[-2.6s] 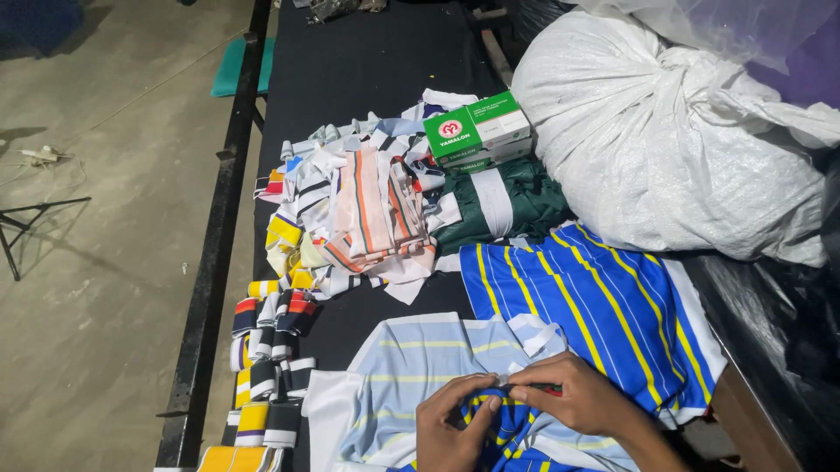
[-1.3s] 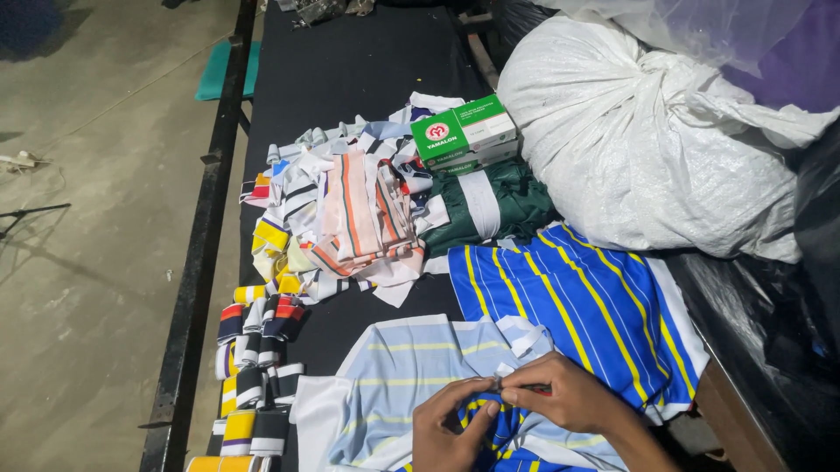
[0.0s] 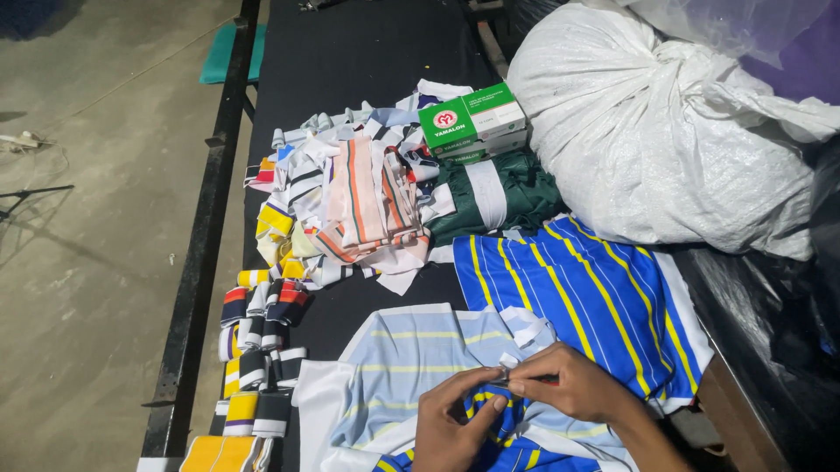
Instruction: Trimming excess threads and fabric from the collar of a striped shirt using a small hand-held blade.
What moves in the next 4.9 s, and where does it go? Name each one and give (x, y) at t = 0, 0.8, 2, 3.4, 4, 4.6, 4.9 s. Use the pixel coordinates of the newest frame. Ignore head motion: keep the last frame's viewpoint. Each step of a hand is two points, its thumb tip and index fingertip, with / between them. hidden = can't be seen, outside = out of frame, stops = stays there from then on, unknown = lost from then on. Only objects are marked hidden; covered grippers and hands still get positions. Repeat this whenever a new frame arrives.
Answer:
red and black thread snips: (532, 379) (531, 381) (531, 360) (527, 366) (546, 367) (568, 359) (544, 369)
left hand: (506, 397)/(504, 374) (507, 397)/(504, 371) (490, 386)/(508, 382) (488, 384)/(494, 379) (484, 384)/(485, 384) (461, 389)/(435, 405) (453, 370)/(437, 400)
right hand: (507, 387)/(509, 399) (508, 388)/(528, 401) (525, 361)/(503, 364) (501, 394)/(499, 378) (531, 389)/(533, 389) (567, 379)/(559, 382) (537, 385)/(541, 387)

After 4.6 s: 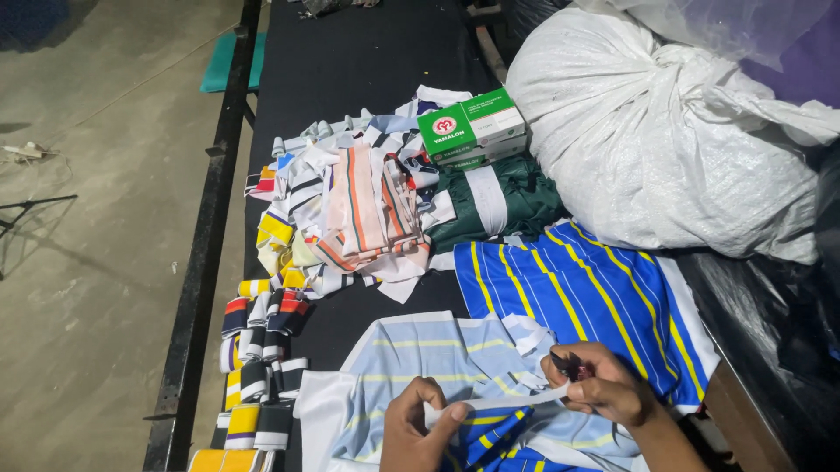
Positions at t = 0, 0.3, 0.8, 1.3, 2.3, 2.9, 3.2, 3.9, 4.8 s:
red and black thread snips: (571, 368) (548, 378) (543, 375) (539, 379) (539, 366) (538, 389) (534, 393) (533, 394) (539, 391)
left hand: (463, 400)/(437, 416) (455, 381)/(439, 412) (471, 403)/(489, 402) (468, 413)/(498, 407) (494, 405)/(501, 404) (484, 396)/(488, 386) (484, 397)/(489, 388) (494, 403)/(498, 390) (493, 400)/(496, 388)
right hand: (570, 389)/(563, 391) (540, 395)/(544, 397) (530, 393)/(534, 394) (524, 393)/(533, 396) (518, 373)/(513, 376) (521, 398)/(510, 395) (521, 406)/(511, 393) (515, 402)/(510, 398) (517, 399)/(511, 399)

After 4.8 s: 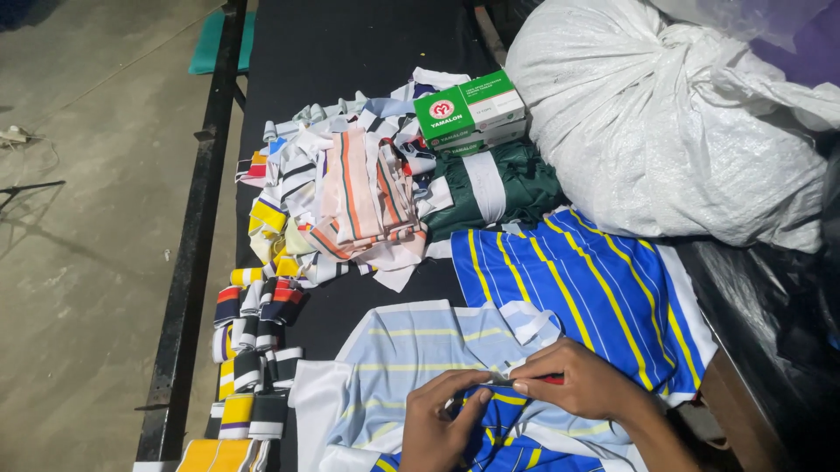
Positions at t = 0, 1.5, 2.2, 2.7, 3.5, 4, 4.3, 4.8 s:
left hand: (489, 389)/(492, 376) (489, 391)/(491, 382) (495, 392)/(496, 383) (492, 393)/(493, 379) (487, 391)/(496, 382) (481, 383)/(475, 376) (497, 392)/(482, 383) (461, 395)/(496, 392)
right hand: (513, 387)/(507, 388) (514, 389)/(509, 389) (508, 390)/(497, 387) (512, 388)/(508, 389) (514, 388)/(507, 387) (523, 386)/(510, 370) (506, 393)/(504, 383) (508, 378)/(510, 379)

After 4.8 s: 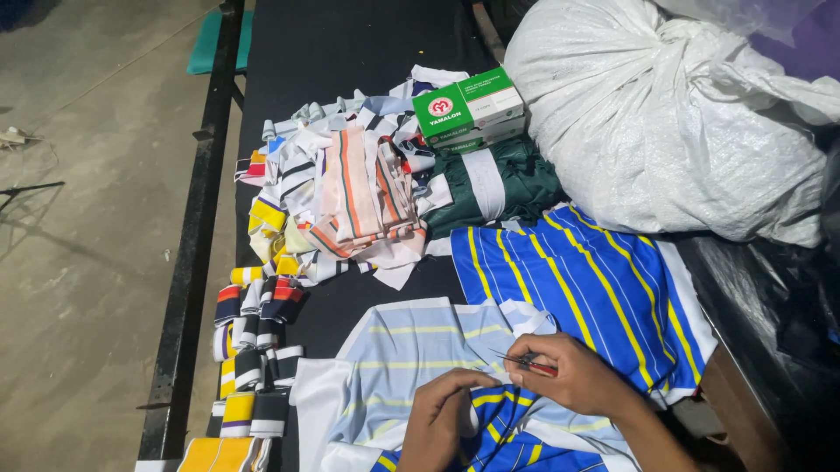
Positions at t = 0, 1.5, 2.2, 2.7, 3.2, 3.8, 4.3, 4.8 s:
left hand: (461, 392)/(496, 389) (481, 381)/(485, 369) (490, 387)/(494, 377) (492, 389)/(495, 378) (493, 391)/(497, 378) (498, 393)/(501, 379) stops
right hand: (508, 375)/(511, 376) (513, 387)/(504, 373) (511, 387)/(502, 377) (510, 385)/(503, 383) (510, 390)/(500, 380) (511, 388)/(498, 387) (507, 388)/(521, 399) (514, 389)/(501, 387)

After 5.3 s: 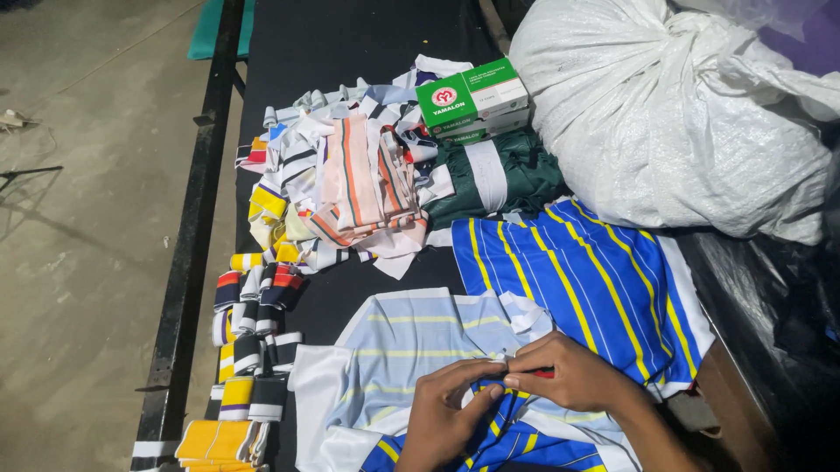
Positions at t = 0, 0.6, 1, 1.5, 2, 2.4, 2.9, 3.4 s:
red and black thread snips: (532, 372) (545, 358) (518, 366) (526, 362) (528, 349) (527, 349) (530, 347) (520, 369)
left hand: (503, 386)/(506, 369) (483, 370)/(493, 357) (489, 378)/(496, 369) (460, 359)/(467, 351) (459, 357)/(445, 368) (474, 366)/(480, 367) (472, 362)/(477, 360) (470, 362)/(473, 352)
right hand: (504, 379)/(526, 394) (527, 375)/(512, 362) (498, 379)/(506, 371) (509, 374)/(512, 371) (507, 356)/(515, 356) (504, 356)/(515, 356) (511, 356)/(504, 336) (501, 382)/(491, 369)

